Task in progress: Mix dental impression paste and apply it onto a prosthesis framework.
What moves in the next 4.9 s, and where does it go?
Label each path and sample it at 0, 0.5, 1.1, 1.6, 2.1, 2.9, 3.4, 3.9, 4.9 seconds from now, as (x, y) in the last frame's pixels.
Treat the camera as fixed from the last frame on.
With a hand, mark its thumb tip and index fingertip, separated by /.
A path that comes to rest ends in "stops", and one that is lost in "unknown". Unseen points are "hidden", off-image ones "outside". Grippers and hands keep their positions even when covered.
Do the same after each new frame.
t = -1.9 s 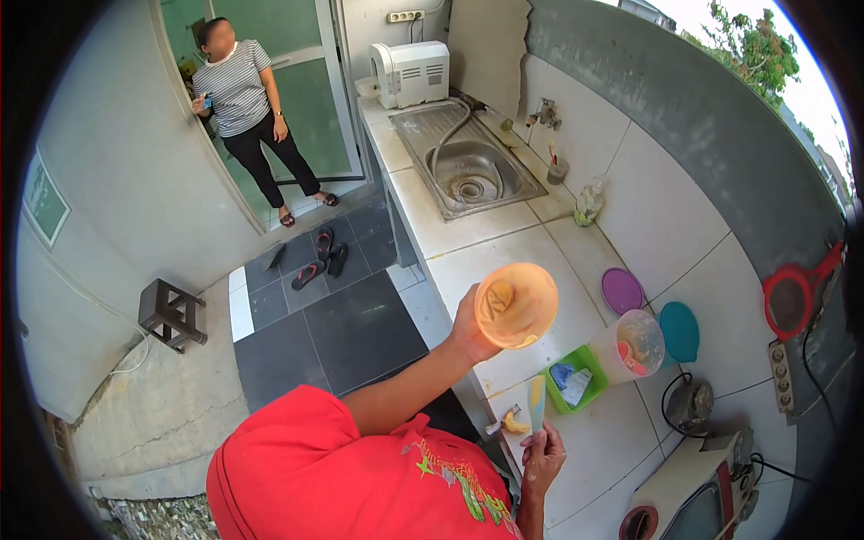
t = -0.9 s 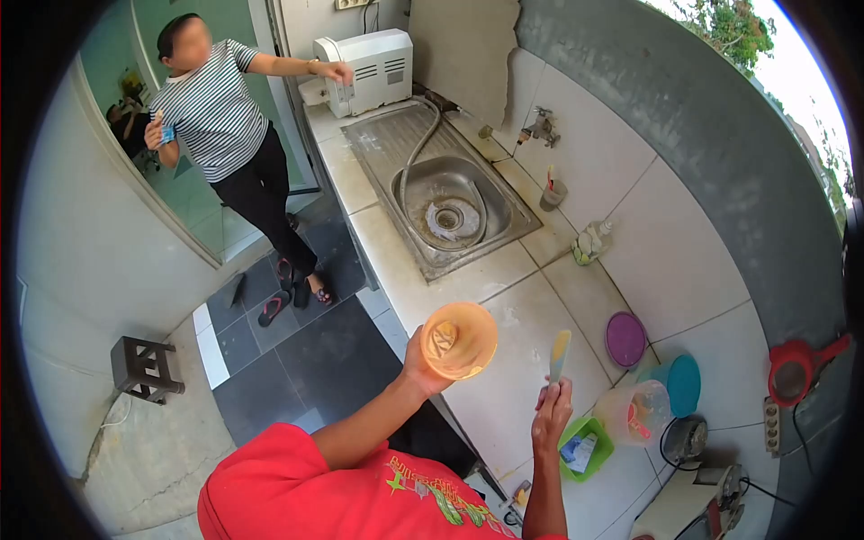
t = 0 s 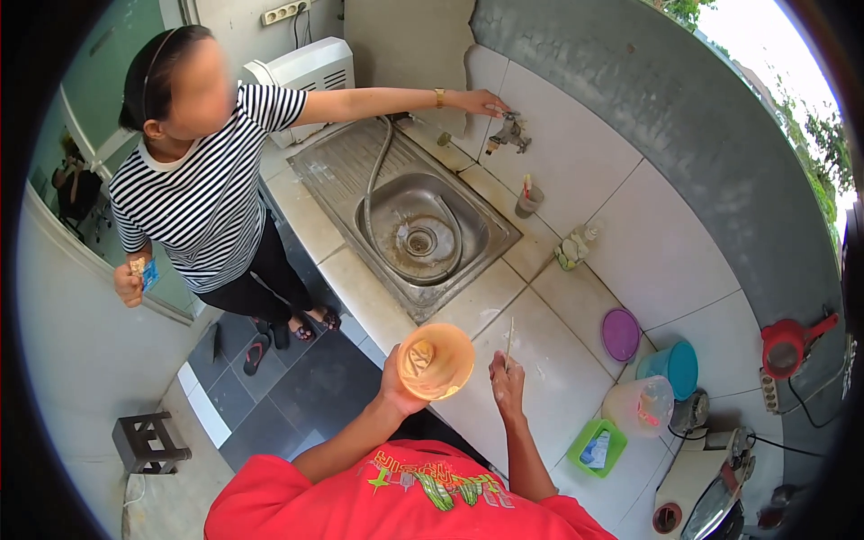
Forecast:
orange mixing bowl: (436, 360) (443, 369) (452, 353) (473, 413) (498, 447) (599, 480) (605, 465) (618, 479) (588, 480)
blue mixing spatula: (509, 346) (507, 365) (522, 383) (516, 430) (535, 469) (637, 498) (622, 506) (610, 506) (596, 499)
left hand: (409, 340)/(439, 335) (419, 345)/(449, 343) (423, 333)/(456, 326) (446, 394)/(477, 385) (485, 432)/(512, 426) (601, 451)/(616, 449) (600, 441)/(618, 446) (620, 453)/(640, 455) (586, 454)/(605, 457)
right hand: (499, 350)/(495, 373) (497, 375)/(489, 396) (529, 402)/(514, 407) (529, 446)/(514, 444) (546, 484)/(539, 481) (637, 521)/(646, 507) (615, 529)/(620, 516) (608, 529)/(621, 514) (599, 519)/(601, 508)

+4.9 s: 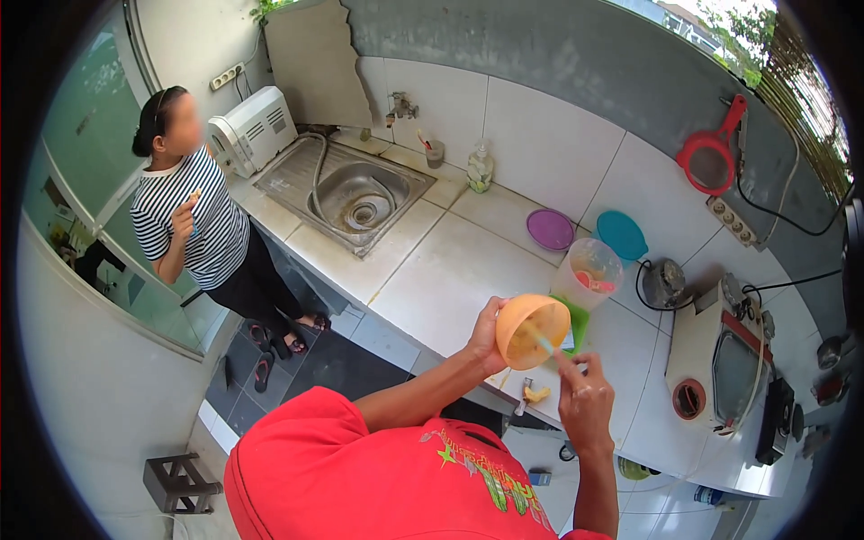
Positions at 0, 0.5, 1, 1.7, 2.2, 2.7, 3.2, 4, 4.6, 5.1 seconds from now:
orange mixing bowl: (532, 331) (526, 333) (566, 300) (532, 309) (522, 308) (526, 319) (538, 308) (541, 299) (568, 313) (565, 302)
blue mixing spatula: (547, 346) (518, 380) (557, 339) (555, 390) (548, 360) (538, 337) (546, 337) (551, 357) (575, 346) (593, 363)
left hand: (512, 298)/(538, 301) (497, 305)/(515, 303) (514, 275)/(545, 265) (507, 295)/(537, 282) (495, 294)/(523, 278) (499, 301)/(528, 292) (500, 286)/(533, 277) (499, 277)/(533, 266) (517, 270)/(547, 270) (505, 270)/(542, 259)
right hand: (566, 373)/(557, 355) (528, 389)/(511, 384) (558, 379)/(566, 355) (559, 415)/(563, 395) (550, 383)/(558, 375) (545, 374)/(551, 351) (557, 368)/(561, 360) (557, 379)/(551, 375) (588, 366)/(588, 344) (588, 387)/(594, 367)

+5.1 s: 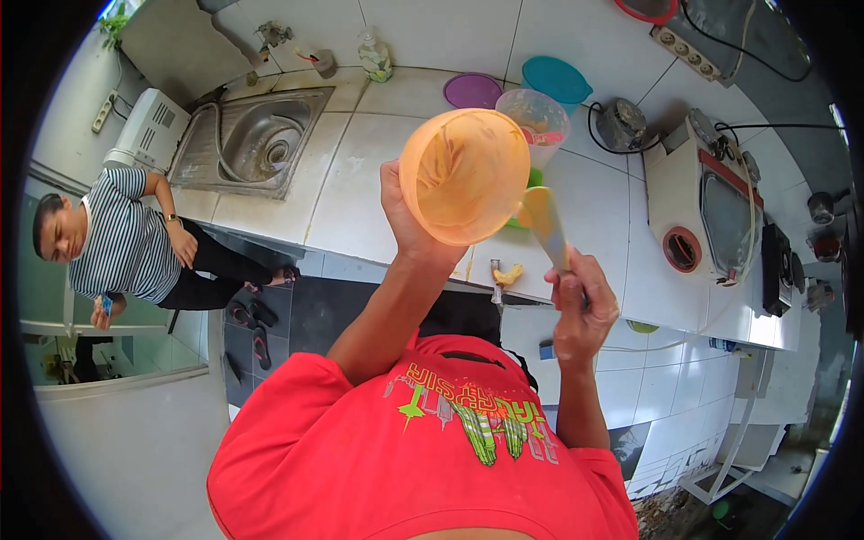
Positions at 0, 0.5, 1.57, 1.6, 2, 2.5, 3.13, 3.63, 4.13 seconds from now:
orange mixing bowl: (464, 175) (480, 186) (408, 207) (408, 210) (403, 204) stops
blue mixing spatula: (552, 238) (551, 250) (549, 305) (551, 309) (567, 316) (553, 280) (624, 232) (632, 209) (610, 201)
metal dental tray with yellow paste: (504, 275) (504, 275) (504, 275) (504, 275) (504, 275) (505, 276) (527, 232) (546, 199) (539, 190)
left hand: (403, 155)/(447, 127) (405, 148)/(450, 124) (402, 213)/(428, 206) (402, 214)/(428, 207) (447, 286)/(455, 292) (497, 292)/(503, 294) (492, 238)/(503, 251) (498, 198)/(509, 219) (488, 194)/(503, 214)
right hand: (554, 269)/(554, 242) (577, 278)/(575, 251) (559, 324)/(551, 310) (561, 326)/(554, 312) (574, 325)/(569, 314) (569, 294)/(560, 283) (643, 261)/(635, 247) (671, 237)/(666, 209) (662, 234)/(656, 205)

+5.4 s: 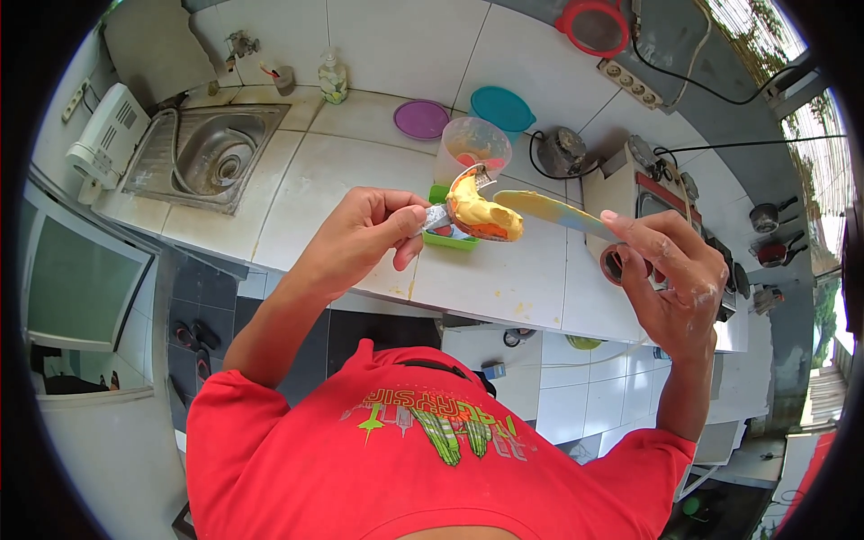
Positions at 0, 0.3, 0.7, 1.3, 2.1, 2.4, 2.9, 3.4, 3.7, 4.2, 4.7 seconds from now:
blue mixing spatula: (567, 217) (558, 224) (553, 223) (567, 227) (577, 235) (585, 238) (573, 241) (555, 239) (544, 236) (544, 230) (538, 231)
metal dental tray with yellow paste: (474, 211) (472, 213) (460, 218) (463, 219) (467, 222) (468, 224) (466, 227) (462, 237) (454, 239) (442, 240) (440, 235)
right hand: (635, 246)/(615, 211) (629, 251)/(604, 217) (624, 249)/(600, 215) (637, 258)/(617, 222) (646, 268)/(629, 233) (648, 268)/(632, 234) (643, 271)/(624, 240) (634, 268)/(609, 236) (631, 264)/(596, 231) (628, 260)/(598, 226) (616, 262)/(583, 228)

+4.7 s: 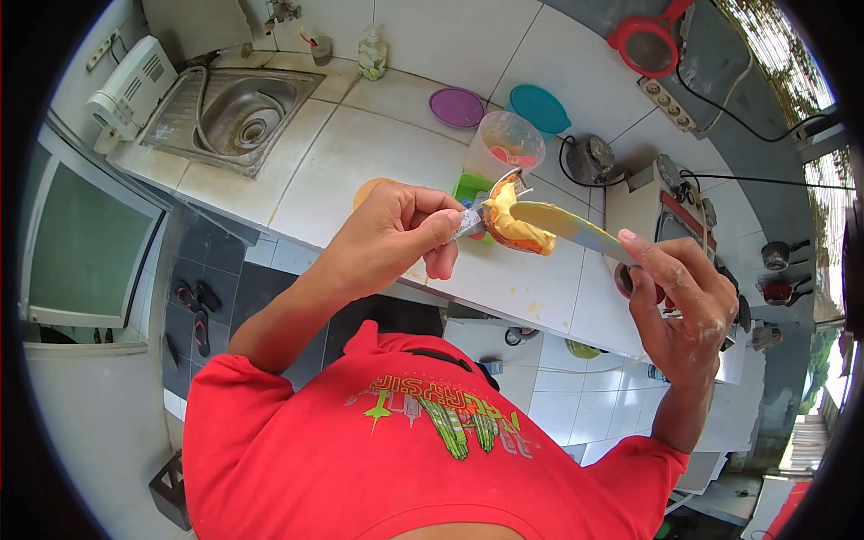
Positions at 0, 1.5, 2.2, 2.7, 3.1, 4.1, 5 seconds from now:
orange mixing bowl: (366, 190) (366, 190) (366, 190) (366, 190) (366, 190) (272, 111) (250, 74)
blue mixing spatula: (581, 232) (652, 240) (541, 328) (518, 318) (484, 269) (360, 162) (295, 100)
metal dental tray with yellow paste: (512, 220) (485, 231) (466, 289) (464, 279) stops
left hand: (458, 216)/(464, 235) (426, 242)/(440, 251) (453, 304)/(459, 305) (454, 296)/(460, 301) (447, 317)/(445, 323) (268, 108)/(275, 111) (288, 8)/(290, 2)
right hand: (647, 273)/(626, 235) (675, 281)/(676, 248) (542, 345)/(545, 336) (520, 335)/(519, 327) (478, 287)/(474, 300) (350, 175)/(352, 188) (285, 110)/(292, 117)

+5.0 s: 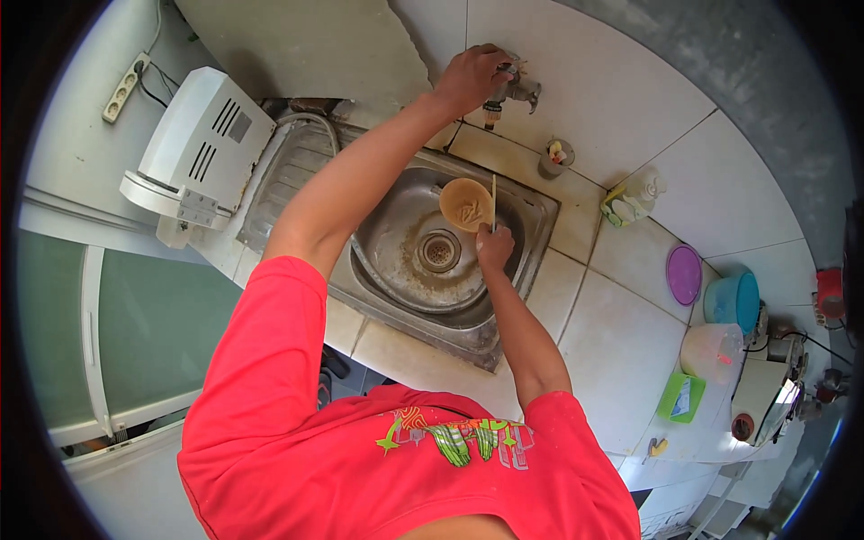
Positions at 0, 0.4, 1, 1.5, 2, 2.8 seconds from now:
orange mixing bowl: (466, 204) (483, 168) (483, 166) (482, 180) (466, 216) (459, 223)
blue mixing spatula: (494, 205) (514, 176) (517, 170) (512, 182) (497, 221) (485, 217)
left hand: (512, 75)/(510, 61) (521, 73)/(505, 61) (519, 72)/(503, 61) (506, 67)/(500, 64) (507, 64)/(503, 61) (467, 200)/(464, 195)
right hand: (484, 222)/(490, 228) (498, 196)/(496, 206) (502, 191)/(500, 201) (497, 203)/(495, 212) (484, 239)/(483, 247) (487, 235)/(480, 236)

